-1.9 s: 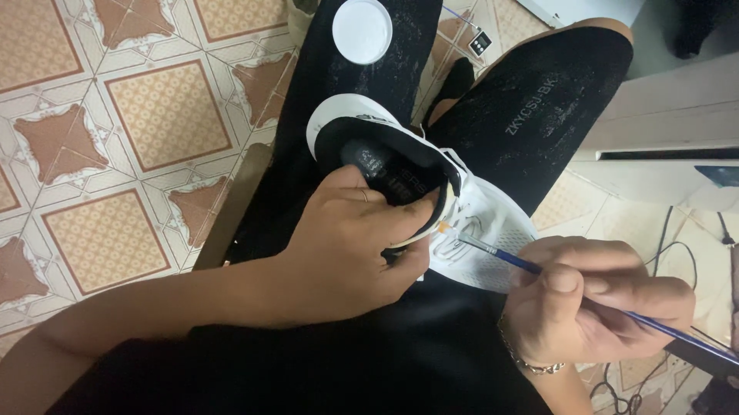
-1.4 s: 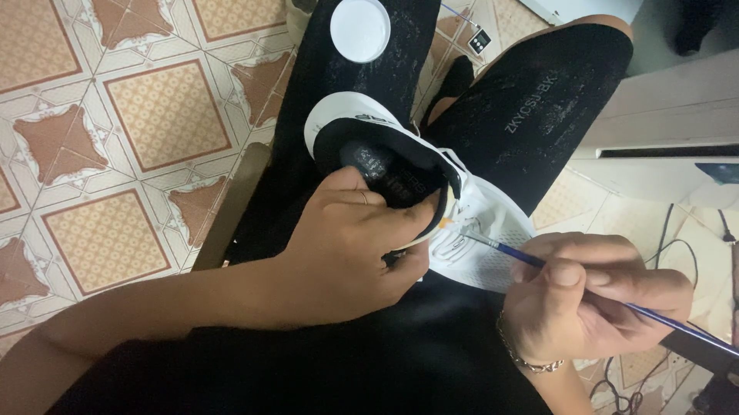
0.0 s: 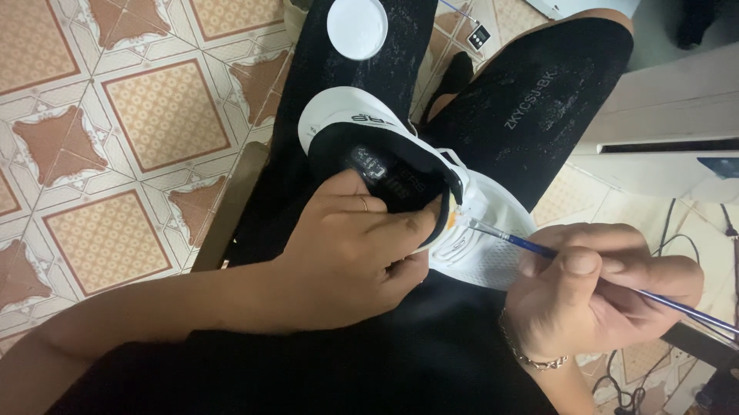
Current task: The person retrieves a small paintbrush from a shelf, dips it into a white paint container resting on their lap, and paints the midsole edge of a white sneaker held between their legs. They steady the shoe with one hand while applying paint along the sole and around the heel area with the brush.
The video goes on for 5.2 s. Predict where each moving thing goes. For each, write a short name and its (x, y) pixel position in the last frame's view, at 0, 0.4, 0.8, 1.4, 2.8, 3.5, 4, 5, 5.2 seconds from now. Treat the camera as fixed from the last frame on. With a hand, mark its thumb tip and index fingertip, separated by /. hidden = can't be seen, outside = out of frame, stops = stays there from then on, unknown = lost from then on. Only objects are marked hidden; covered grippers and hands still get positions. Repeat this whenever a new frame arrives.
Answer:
white sneaker with black lining: (425, 194) (424, 194) (417, 204) (408, 187) (417, 188) (426, 176) (421, 166) stops
thin blue paintbrush: (607, 280) (631, 260) (611, 73) (493, 52) (615, 232) (617, 240) (601, 246) (594, 230) (595, 227)
left hand: (423, 251)/(446, 207) (416, 248)/(437, 203) (398, 258)/(389, 223) (387, 253)/(376, 206) (410, 222)/(401, 161) (399, 197)/(398, 199) (394, 148)/(399, 156) (401, 147)/(400, 161) (403, 149)/(404, 156)
right hand: (579, 243)/(611, 265) (628, 229)/(634, 259) (541, 44)/(567, 54) (407, 41)/(426, 44) (620, 224)/(614, 234) (575, 203)/(587, 227) (567, 213)/(591, 229) (556, 189)/(577, 211) (554, 186)/(578, 208)

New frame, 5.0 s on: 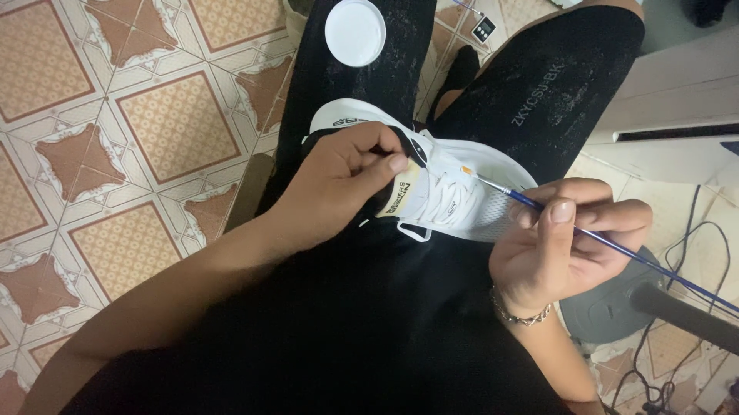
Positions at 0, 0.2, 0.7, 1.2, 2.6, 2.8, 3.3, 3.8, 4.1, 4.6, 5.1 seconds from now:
thin blue paintbrush: (603, 240) (603, 237) (600, 240) (575, 243) (570, 245) (569, 242) (573, 245) (573, 252) stops
right hand: (562, 198)/(584, 220) (559, 195)/(585, 216) (558, 202)/(584, 220) (508, 199)/(539, 216) (490, 201)/(521, 218) (490, 202)/(521, 218) (493, 203)/(526, 220) (493, 205)/(527, 221) (492, 206)/(528, 223) (493, 204)/(528, 221) (493, 213)/(529, 227)

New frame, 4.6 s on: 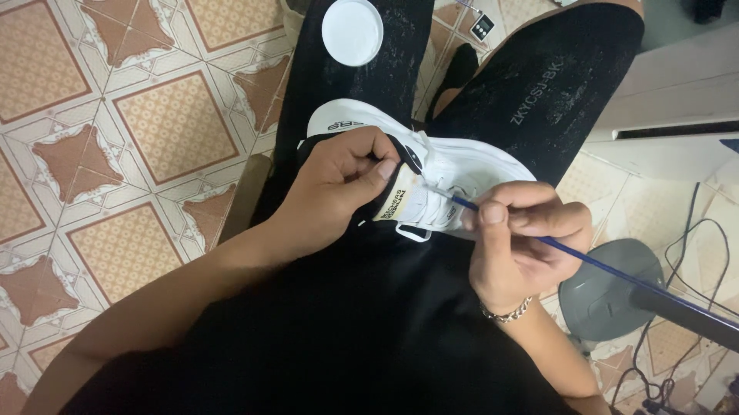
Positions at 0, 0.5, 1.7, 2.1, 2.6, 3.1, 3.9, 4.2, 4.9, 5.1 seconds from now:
thin blue paintbrush: (573, 252) (574, 258) (569, 270) (569, 274) (563, 280) (566, 279) (563, 281) (572, 267) (562, 260) (564, 259)
right hand: (494, 205)/(529, 223) (493, 214)/(530, 228) (487, 223)/(521, 236) (481, 229)/(517, 242) (475, 234)/(513, 247) (478, 232)/(515, 245) (474, 234)/(511, 246) (488, 224)/(525, 237) (483, 217)/(518, 226) (482, 216)/(518, 225)

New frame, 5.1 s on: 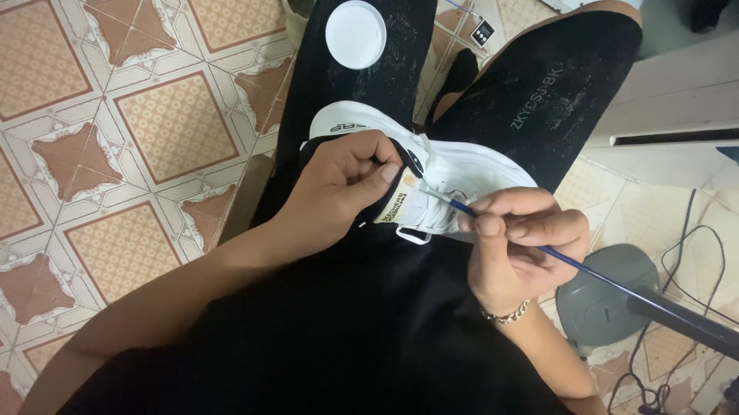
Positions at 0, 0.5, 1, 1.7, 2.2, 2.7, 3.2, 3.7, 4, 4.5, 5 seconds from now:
thin blue paintbrush: (568, 259) (581, 236) (579, 245) (578, 257) (575, 263) (579, 254) (581, 258) (578, 263) (575, 269) (578, 253) (570, 250)
left hand: (395, 171)/(394, 184) (403, 184)/(403, 194) (408, 190)/(408, 200) (407, 190)/(405, 201) (408, 189)/(405, 198) (407, 189)/(403, 198) (406, 188)/(404, 198) (404, 186)/(404, 196) (403, 186)/(401, 196) (395, 171)/(391, 200) (395, 161)/(415, 183)
right hand: (486, 216)/(522, 226) (528, 215)/(546, 222) (523, 219)/(546, 227) (516, 227)/(547, 232) (507, 237)/(543, 236) (515, 224)/(548, 228) (517, 221)/(549, 230) (511, 224)/(544, 235) (508, 225)/(541, 239) (513, 215)/(545, 226) (502, 208)/(535, 219)

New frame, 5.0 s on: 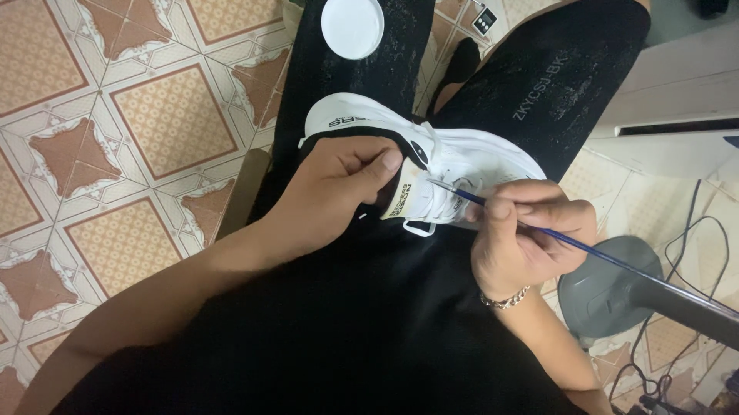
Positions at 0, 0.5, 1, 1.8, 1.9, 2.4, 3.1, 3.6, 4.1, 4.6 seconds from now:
right hand: (505, 201)/(539, 212) (513, 201)/(543, 212) (501, 206)/(533, 210) (497, 209)/(531, 213) (499, 207)/(533, 211) (502, 198)/(534, 211) (500, 206)/(531, 214) (497, 210)/(531, 217) (490, 216)/(522, 219) (499, 205)/(531, 215)

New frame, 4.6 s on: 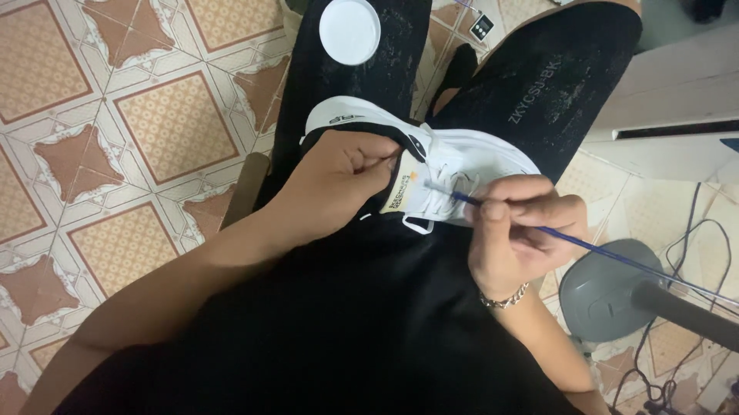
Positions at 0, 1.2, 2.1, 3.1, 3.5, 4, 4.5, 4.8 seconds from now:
white sneaker with black lining: (420, 166) (420, 165) (417, 175) (391, 163) (388, 162) stops
thin blue paintbrush: (574, 240) (577, 240) (618, 18) outside outside outside outside outside
left hand: (396, 165)/(412, 175) (395, 167)/(412, 175) (368, 199)/(382, 195) (346, 198)/(356, 199) (346, 196)/(355, 201) (348, 194)/(354, 200) stops
right hand: (492, 205)/(523, 214) (490, 211)/(524, 217) (544, 4)/(580, 18) (399, 31)/(421, 27) (394, 19)/(420, 14) outside (401, 24)/(422, 20) outside

